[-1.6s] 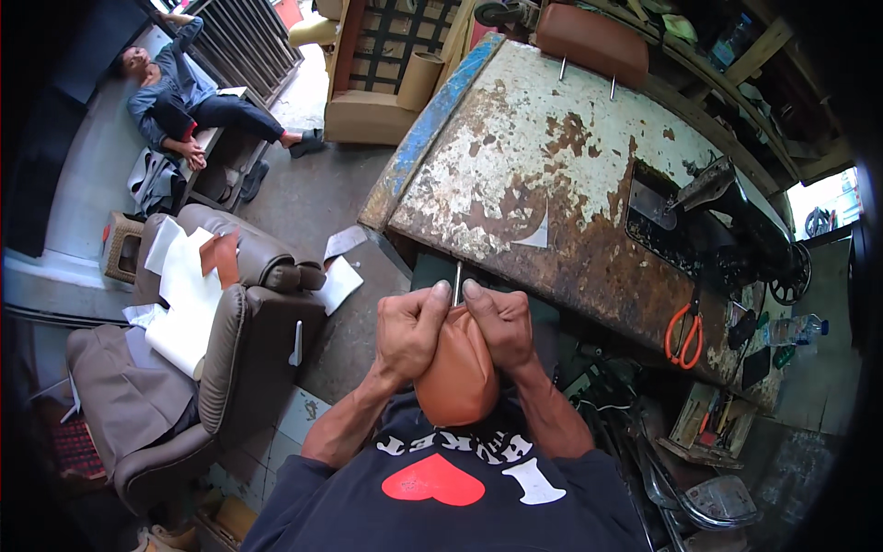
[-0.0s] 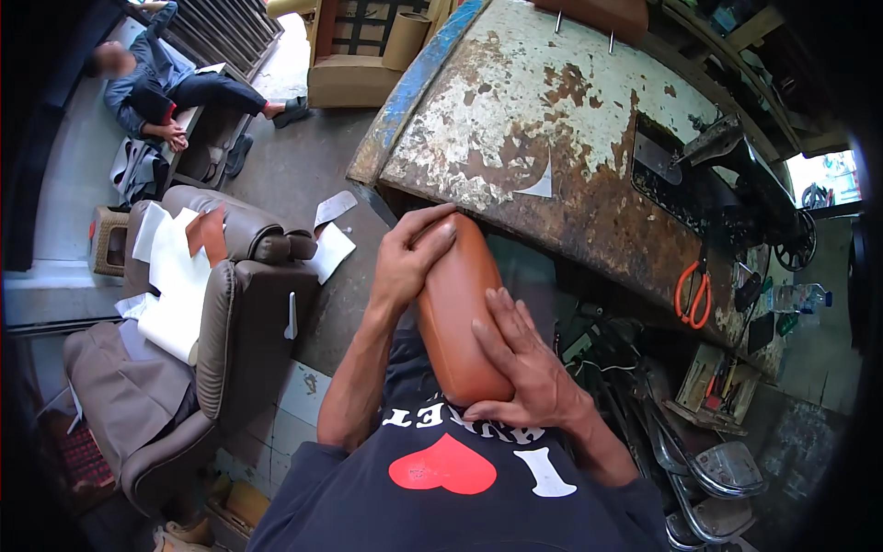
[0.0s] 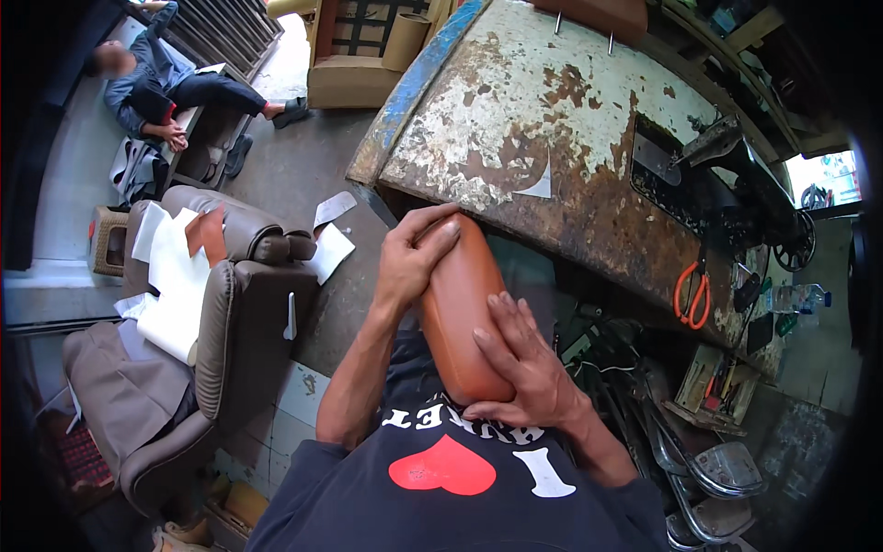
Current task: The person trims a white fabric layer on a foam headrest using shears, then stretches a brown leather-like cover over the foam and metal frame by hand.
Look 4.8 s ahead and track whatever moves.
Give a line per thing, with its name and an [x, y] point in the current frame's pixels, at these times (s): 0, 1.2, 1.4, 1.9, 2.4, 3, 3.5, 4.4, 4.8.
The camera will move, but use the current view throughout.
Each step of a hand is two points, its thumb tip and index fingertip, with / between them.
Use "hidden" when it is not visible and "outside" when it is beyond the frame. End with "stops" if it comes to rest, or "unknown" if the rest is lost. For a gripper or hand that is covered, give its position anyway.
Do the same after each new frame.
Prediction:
brown leather-covered headrest: [461, 310] [472, 306] [490, 310] [494, 303] [486, 303] [448, 344] [473, 362] [455, 375] [449, 379]
left hand: [453, 235]/[447, 211] [476, 328]/[498, 317] [484, 328]/[507, 314] [471, 296]/[486, 267] [455, 227]/[453, 228] [410, 245]/[420, 266] [448, 381]/[464, 337] [460, 330]/[470, 290] [457, 309]/[442, 318]
right hand: [472, 416]/[478, 320] [492, 356]/[508, 317] [545, 373]/[554, 298] [495, 365]/[556, 298] [482, 370]/[542, 311] [475, 431]/[488, 339] [516, 295]/[508, 254] [494, 331]/[479, 297] [494, 306]/[479, 308]

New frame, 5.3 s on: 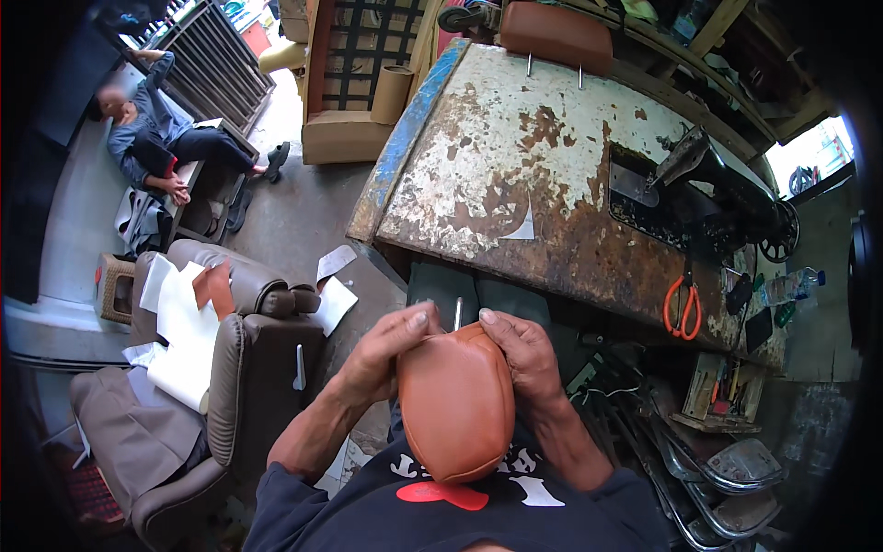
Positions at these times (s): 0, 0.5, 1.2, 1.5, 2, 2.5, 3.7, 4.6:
brown leather-covered headrest: [455, 400] [476, 391] [489, 378] [498, 377] [508, 358] [528, 367] [522, 356] [512, 344]
left hand: [431, 313]/[427, 340] [439, 292]/[441, 335] [491, 373]/[492, 322] [498, 338]/[501, 320] [494, 320]/[492, 289] [519, 327]/[519, 305] [506, 301]/[502, 308] [505, 323]/[499, 287]
right hand: [485, 312]/[461, 334] [458, 300]/[448, 330] [501, 380]/[509, 327] [517, 348]/[521, 320] [530, 328]/[515, 306] [529, 324]/[523, 299] [535, 300]/[527, 298] [526, 351]/[558, 307]

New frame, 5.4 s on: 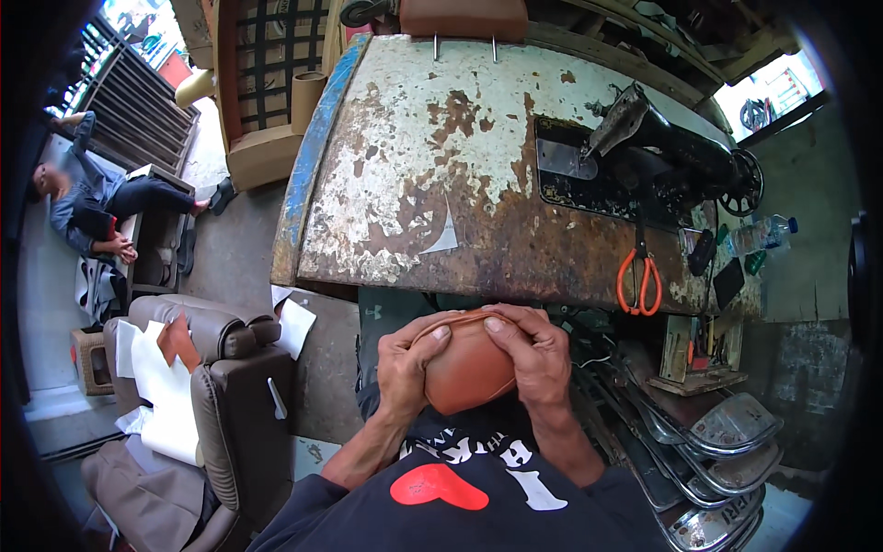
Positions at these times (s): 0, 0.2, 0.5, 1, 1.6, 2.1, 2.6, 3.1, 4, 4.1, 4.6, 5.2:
brown leather-covered headrest: [469, 364] [484, 359] [506, 355] [465, 360] [452, 380] [445, 371] [444, 367] [449, 384] [425, 407] [420, 410] [398, 395] [408, 389]
left hand: [447, 334]/[457, 313] [461, 334]/[461, 319] [470, 333]/[466, 313] [451, 370]/[428, 326] [446, 353]/[444, 324] [428, 358]/[415, 323] [426, 336]/[420, 322] [421, 344]/[418, 348] [403, 376]/[406, 341] [400, 375]/[404, 336] [326, 382]/[352, 358] [319, 357]/[339, 340]
right hand: [489, 329]/[485, 313] [503, 324]/[496, 308] [527, 314]/[516, 303] [513, 351]/[507, 326] [460, 345]/[457, 324] [461, 335]/[461, 312] [439, 332]/[435, 317] [444, 334]/[442, 333] [418, 388]/[414, 335] [417, 394]/[412, 336] [440, 333]/[444, 321] [476, 378]/[490, 363]

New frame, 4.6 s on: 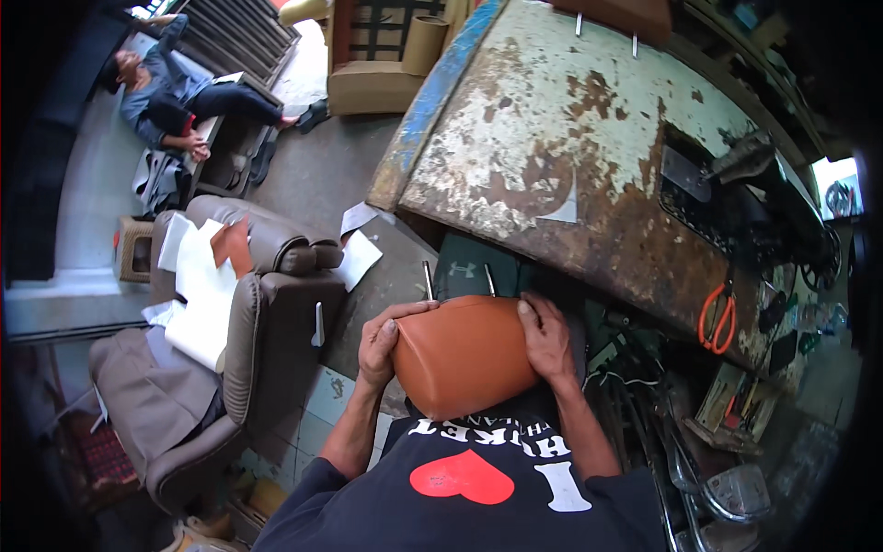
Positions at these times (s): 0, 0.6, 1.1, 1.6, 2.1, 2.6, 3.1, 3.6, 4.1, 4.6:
brown leather-covered headrest: [464, 355] [476, 351] [416, 359] [429, 361] [425, 364] [435, 338] [438, 336] [434, 332] [435, 334] [431, 344]
left hand: [398, 321]/[429, 303] [396, 293]/[418, 282] [379, 304]/[404, 278] [424, 287]/[415, 279] [428, 303]/[425, 291] [467, 272]/[463, 266] [475, 285]/[470, 261] [470, 336]/[471, 313] [443, 324]/[443, 296] [436, 274]/[433, 260]
right hand: [523, 303]/[527, 293] [546, 359]/[560, 349] [495, 348]/[492, 347] [454, 332]/[458, 323] [441, 324]/[444, 289] [480, 279]/[476, 268] [491, 280]/[487, 270] [479, 279]/[481, 272] [480, 290]/[480, 276] [456, 290]/[462, 265]

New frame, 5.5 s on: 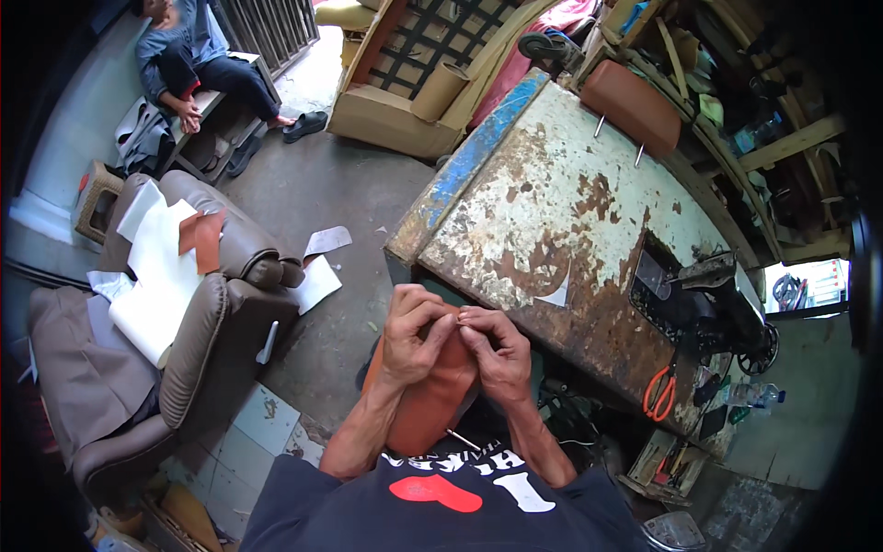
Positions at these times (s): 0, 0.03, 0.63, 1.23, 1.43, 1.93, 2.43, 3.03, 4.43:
brown leather-covered headrest: [425, 386] [425, 387] [405, 389] [441, 391] [444, 396] [458, 431] [458, 428] [501, 419] [520, 411]
left hand: [451, 319]/[448, 317] [449, 317]/[446, 315] [396, 318]/[402, 306] [412, 343]/[428, 337] [413, 369]/[419, 332] [419, 406]/[455, 374] [447, 406]/[458, 372] [485, 400]/[490, 373] [529, 385]/[522, 357]
right hand: [462, 330]/[462, 321] [462, 331]/[461, 322] [435, 351]/[428, 310] [441, 415]/[467, 370] [444, 434]/[458, 397] [496, 415]/[518, 363] [475, 414]/[489, 377] [541, 414]/[547, 387] [547, 403]/[544, 381]

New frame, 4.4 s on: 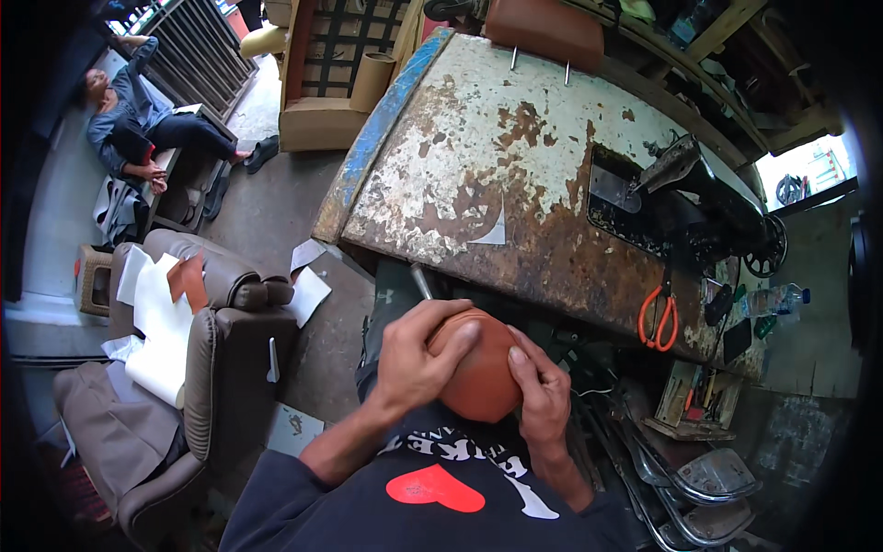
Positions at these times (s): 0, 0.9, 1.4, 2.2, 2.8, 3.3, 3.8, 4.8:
brown leather-covered headrest: [479, 367] [474, 367] [472, 371] [464, 368] [421, 364] [410, 372] [466, 364] [468, 354]
left hand: [474, 336]/[464, 308] [470, 331]/[474, 310] [477, 339]/[462, 324] [469, 341]/[467, 320] [383, 347]/[390, 330] [325, 355]/[349, 356] [352, 352]/[356, 338] [474, 344]/[470, 334]
right hand: [511, 353]/[507, 330] [492, 340]/[492, 308] [491, 326]/[489, 318] [479, 313]/[478, 309] [396, 360]/[393, 313] [474, 328]/[480, 314] [473, 398]/[503, 314] [479, 342]/[482, 333]

